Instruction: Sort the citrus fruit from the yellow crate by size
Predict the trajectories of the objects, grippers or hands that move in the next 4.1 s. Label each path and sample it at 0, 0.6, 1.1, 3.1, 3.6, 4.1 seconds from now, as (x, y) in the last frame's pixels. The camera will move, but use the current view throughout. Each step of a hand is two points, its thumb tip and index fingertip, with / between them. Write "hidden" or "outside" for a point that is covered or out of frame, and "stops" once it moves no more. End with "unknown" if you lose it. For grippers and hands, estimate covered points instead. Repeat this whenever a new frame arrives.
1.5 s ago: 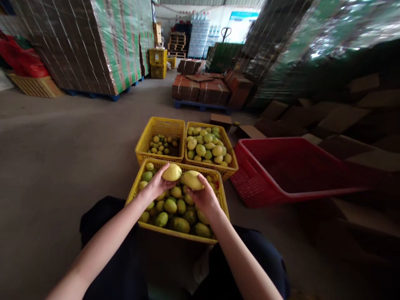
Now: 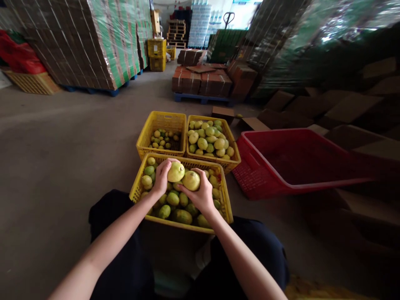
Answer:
left hand: (170, 160)/(178, 165) (167, 162)/(178, 166) (177, 163)/(179, 166) (172, 157)/(177, 159) (167, 157)/(169, 160) (167, 159)/(176, 157)
right hand: (178, 184)/(189, 171) (178, 187)/(187, 173) (184, 178)/(195, 172) (190, 169)/(191, 171) (194, 171)/(190, 174) unknown

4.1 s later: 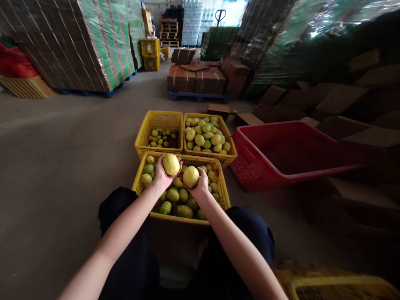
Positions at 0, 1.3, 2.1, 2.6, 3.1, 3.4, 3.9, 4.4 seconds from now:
yellow-green lemon: hidden (189, 172) (180, 174) (175, 180) (179, 177) stops
pale yellow lemon: (171, 164) (168, 163) (156, 170) stops
left hand: (166, 156)/(174, 153) (163, 154)/(169, 152) (149, 164)/(156, 158) (153, 160)/(160, 159) (155, 158)/(161, 157) (156, 157)/(160, 157) (155, 157)/(162, 159) (153, 160)/(160, 158)

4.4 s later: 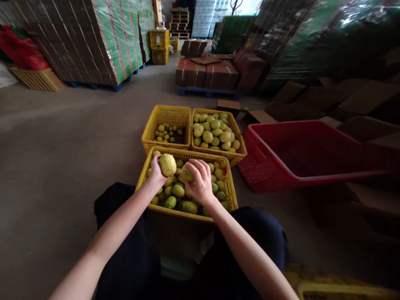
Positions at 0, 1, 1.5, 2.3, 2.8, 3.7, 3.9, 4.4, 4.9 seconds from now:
yellow-green lemon: (188, 173) (201, 166) (202, 168) (211, 196) (206, 181) (215, 177) (216, 178) (208, 168) (209, 172)
pale yellow lemon: (167, 164) (179, 157) (189, 158) (174, 205) (175, 200) (179, 168) (179, 168) (182, 167) (183, 169)
left hand: (161, 154)/(168, 152) (170, 154)/(178, 151) (178, 149)/(188, 149) (185, 169)/(181, 184) (180, 159)/(181, 168) (170, 156)/(178, 157) (169, 155)/(176, 155) (171, 155)/(180, 156) (171, 152)/(181, 149)
right hand: (186, 174)/(184, 164) (207, 158)/(202, 159) (208, 161)/(204, 160) (208, 169)/(207, 181) (207, 158)/(200, 169) (216, 165)/(216, 167) (220, 167)/(218, 168) (215, 160)/(212, 163) (218, 160)/(203, 155)

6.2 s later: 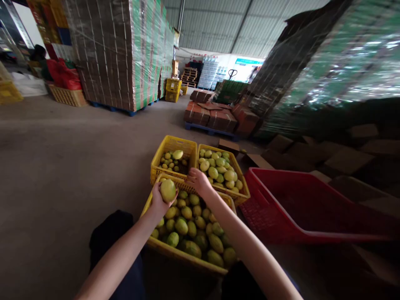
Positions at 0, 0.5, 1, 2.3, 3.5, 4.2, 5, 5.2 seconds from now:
pale yellow lemon: (168, 190) (172, 212) (229, 172) (223, 170) stops
large yellow-green lemon: hidden hidden hidden hidden (235, 200) (217, 187) (215, 202) (214, 203)
left hand: (163, 182)/(168, 179) (171, 202)/(173, 203) (231, 172)/(231, 168) unknown
right hand: (191, 169)/(191, 168) (221, 191)/(225, 190) (254, 192)/(250, 191) (227, 192)/(225, 192) (241, 193)/(233, 190) (222, 176)/(216, 177) (216, 190)/(211, 190) (221, 190)/(211, 190)

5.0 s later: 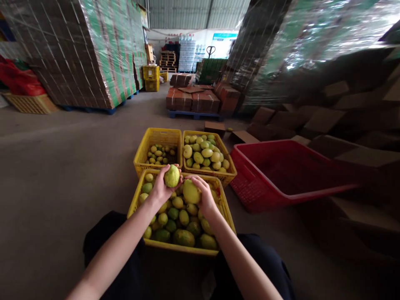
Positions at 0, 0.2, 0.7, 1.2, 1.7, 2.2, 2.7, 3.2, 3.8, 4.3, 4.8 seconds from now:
large yellow-green lemon: (192, 191) (193, 192) (200, 193) (200, 193) (196, 195) (196, 195) (185, 194) (187, 189) (190, 194) (189, 198) (192, 197)
small bumpy green lemon: (172, 176) (173, 178) (174, 185) (171, 189) (167, 190) (160, 190) (155, 189) (161, 186) (162, 189) (161, 190) (166, 187)
left hand: (170, 164)/(175, 166) (173, 166)/(178, 169) (175, 174)/(179, 176) (172, 177)/(176, 180) (167, 179)/(172, 180) (160, 180)/(165, 181) (151, 181)/(155, 179) (158, 180)/(168, 179) (160, 173)/(167, 170) (154, 180)/(158, 181) (161, 178)/(162, 178)
right hand: (192, 178)/(188, 179) (197, 177)/(188, 179) (206, 181)/(197, 181) (205, 181)/(197, 181) (198, 184)/(194, 183) (197, 183)/(194, 183) (188, 185)/(184, 185) (189, 181)/(183, 185) (194, 180)/(187, 182) (192, 185)/(190, 188) unknown

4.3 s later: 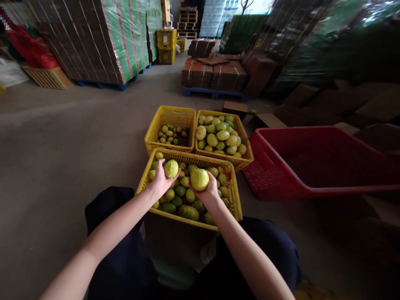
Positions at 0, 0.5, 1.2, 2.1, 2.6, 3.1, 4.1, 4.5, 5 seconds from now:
large yellow-green lemon: (199, 179) (203, 178) (207, 176) (213, 174) (210, 176) (213, 175) (203, 173) (206, 169) (213, 177)
small bumpy green lemon: (171, 168) (177, 166) (180, 165) (176, 163) (183, 164) (194, 173) (185, 167) (183, 157) (184, 164)
left hand: (165, 159)/(169, 160) (172, 157)/(173, 157) (173, 158)/(176, 158) (173, 159)/(175, 153) (178, 157)/(181, 152) (191, 161)/(195, 165) (181, 159)/(185, 153) (179, 150)/(186, 147) (184, 150)/(185, 152)

